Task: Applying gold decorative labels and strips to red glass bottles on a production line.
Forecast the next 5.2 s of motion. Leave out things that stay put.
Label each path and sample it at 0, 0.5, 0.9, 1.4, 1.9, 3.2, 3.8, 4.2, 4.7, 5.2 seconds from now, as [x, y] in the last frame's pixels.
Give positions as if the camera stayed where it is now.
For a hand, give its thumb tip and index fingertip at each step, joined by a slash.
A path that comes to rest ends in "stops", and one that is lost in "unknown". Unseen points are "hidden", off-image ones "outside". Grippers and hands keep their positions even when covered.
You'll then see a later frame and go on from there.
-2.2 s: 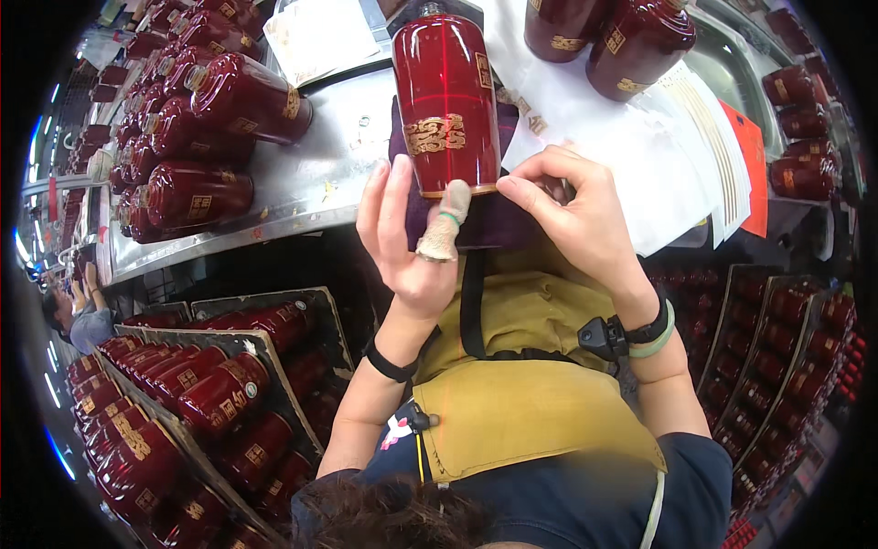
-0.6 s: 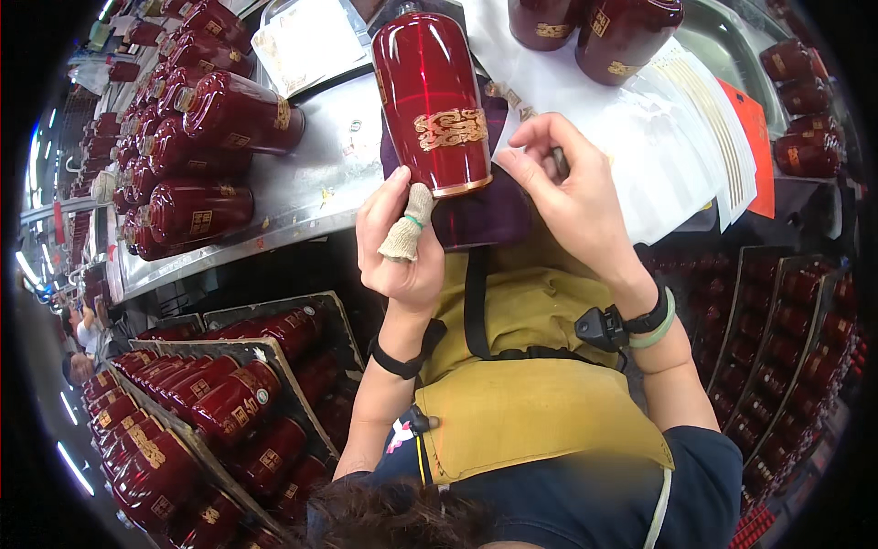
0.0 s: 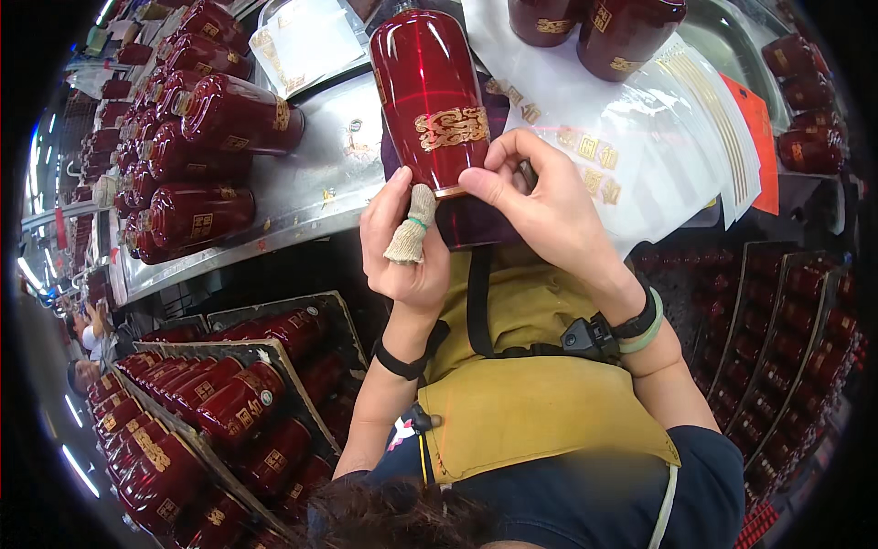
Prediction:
red glass bottle with gold decoration: [429, 102] [431, 100] [429, 99] [429, 101] [428, 101] [425, 100] [424, 99] [436, 100] [572, 257] [692, 318]
thin gold strip: [453, 192] [471, 185] [452, 191] [466, 187] [449, 190] [454, 189] [437, 189] [458, 190] [586, 381] hidden
dark green scraper card: [524, 176] [537, 192] [521, 167] [535, 168] [494, 201] [498, 199] [492, 207] [545, 167] [699, 173] [712, 335]
left hand: [423, 195]/[409, 177] [443, 206]/[403, 175] [424, 197]/[416, 178] [430, 199]/[412, 175] [440, 207]/[426, 165] [432, 185]/[428, 141] [421, 192]/[385, 154] [348, 105]/[356, 91] [577, 236]/[581, 156] [701, 228]/[731, 157]
right hand: [468, 177]/[488, 175] [532, 147]/[515, 143] [475, 169]/[499, 153] [486, 165]/[493, 151] [503, 169]/[504, 151] [496, 168]/[500, 157] [496, 173]/[498, 160] [544, 143]/[538, 126] [680, 167]/[678, 142] [707, 324]/[709, 322]

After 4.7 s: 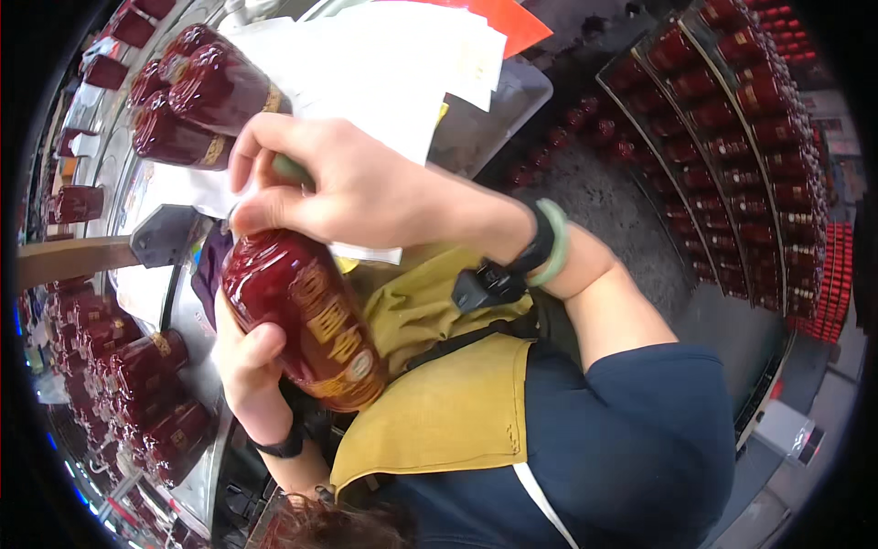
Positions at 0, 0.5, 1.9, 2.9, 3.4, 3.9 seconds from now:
red glass bottle with gold decoration: [302, 316] [568, 194] hidden hidden hidden hidden
red glass bottle with gold decoration: hidden hidden hidden [112, 477] [89, 312] [243, 297]
dark green scraper card: [289, 170] [601, 189] hidden hidden [179, 198] [238, 242]
left hand: [252, 323]/[264, 239] [394, 167]/[367, 80] [83, 450]/[85, 457] unknown
right hand: [244, 214]/[251, 183] [583, 187]/[586, 183] [567, 145]/[568, 141] [503, 93]/[505, 89] [184, 257]/[153, 198] [208, 297]/[235, 278]

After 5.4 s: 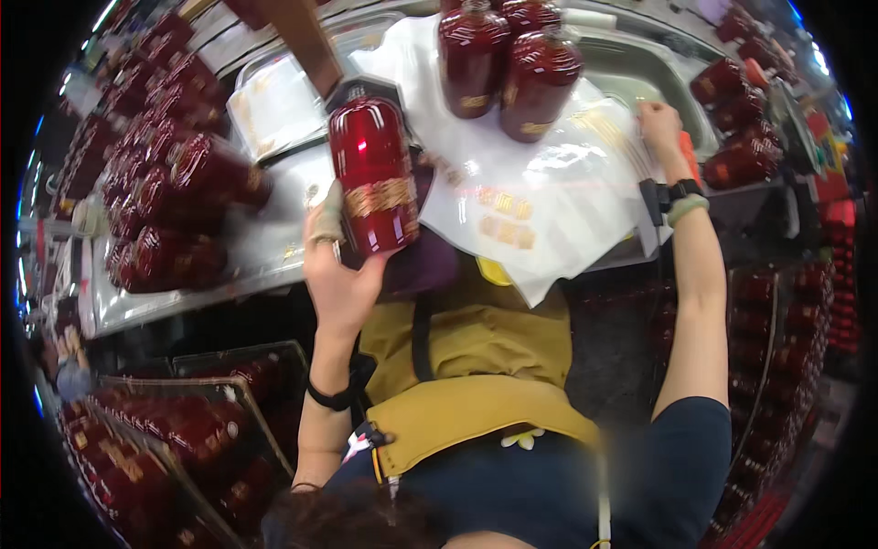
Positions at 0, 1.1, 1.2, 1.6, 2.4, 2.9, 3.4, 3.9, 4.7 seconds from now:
dark green scraper card: hidden [452, 248] [449, 249] [455, 243] [451, 242] [467, 237] [478, 231] [479, 232] [487, 237]
left hand: [380, 242]/[336, 189] [377, 264]/[341, 207] [376, 252]/[341, 205] [377, 245]/[342, 205] [372, 254]/[335, 221] [376, 251]/[373, 242] [379, 250]/[382, 244] [371, 251]/[363, 240] [381, 256]/[356, 231]
right hand: [633, 101]/[637, 108] [410, 248]/[420, 247] [407, 248]/[418, 247] [411, 241]/[426, 242] [409, 243]/[424, 242] [422, 240]/[436, 237] [434, 238]/[448, 237] [435, 236]/[448, 236] [442, 247]/[455, 245]

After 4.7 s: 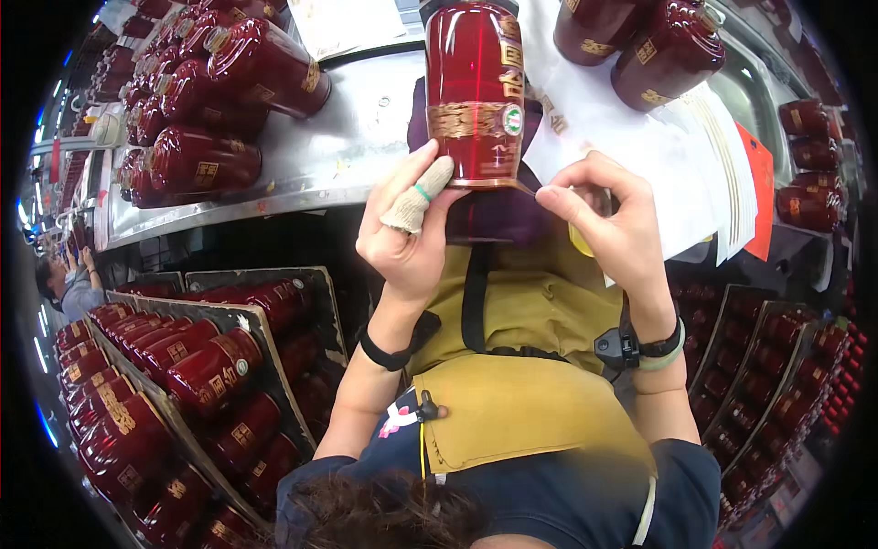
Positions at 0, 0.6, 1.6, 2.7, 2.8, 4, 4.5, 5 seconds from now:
dark green scraper card: [597, 200] [606, 199] [616, 198] [606, 192] [608, 193] [605, 190] [596, 188] [600, 195]
left hand: [461, 188]/[441, 152] [464, 178]/[424, 115] [455, 173]/[423, 116] [452, 190]/[417, 141] [454, 194]/[422, 148] [464, 184]/[472, 174] [450, 183]/[444, 165] [452, 181]/[446, 164]
right hand: [543, 196]/[556, 198] [548, 191]/[561, 195] [561, 184]/[569, 190] [555, 178]/[562, 183] [556, 178]/[563, 182] [553, 183]/[564, 183] [542, 184]/[554, 184] [546, 190]/[558, 188]

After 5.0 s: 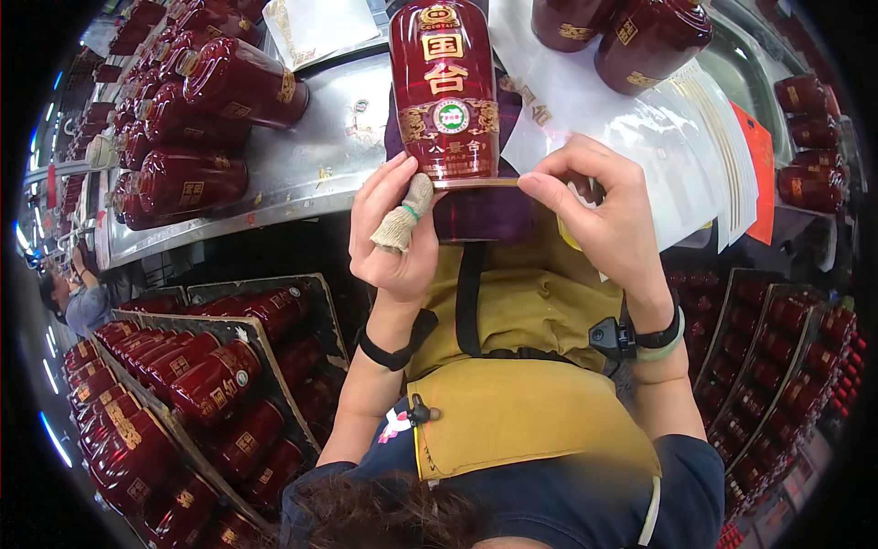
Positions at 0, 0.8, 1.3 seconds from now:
dark green scraper card: [584, 188] [568, 181] [564, 185]
right hand: [526, 187]/[540, 184] [512, 179]/[525, 176] [507, 180]/[519, 177]

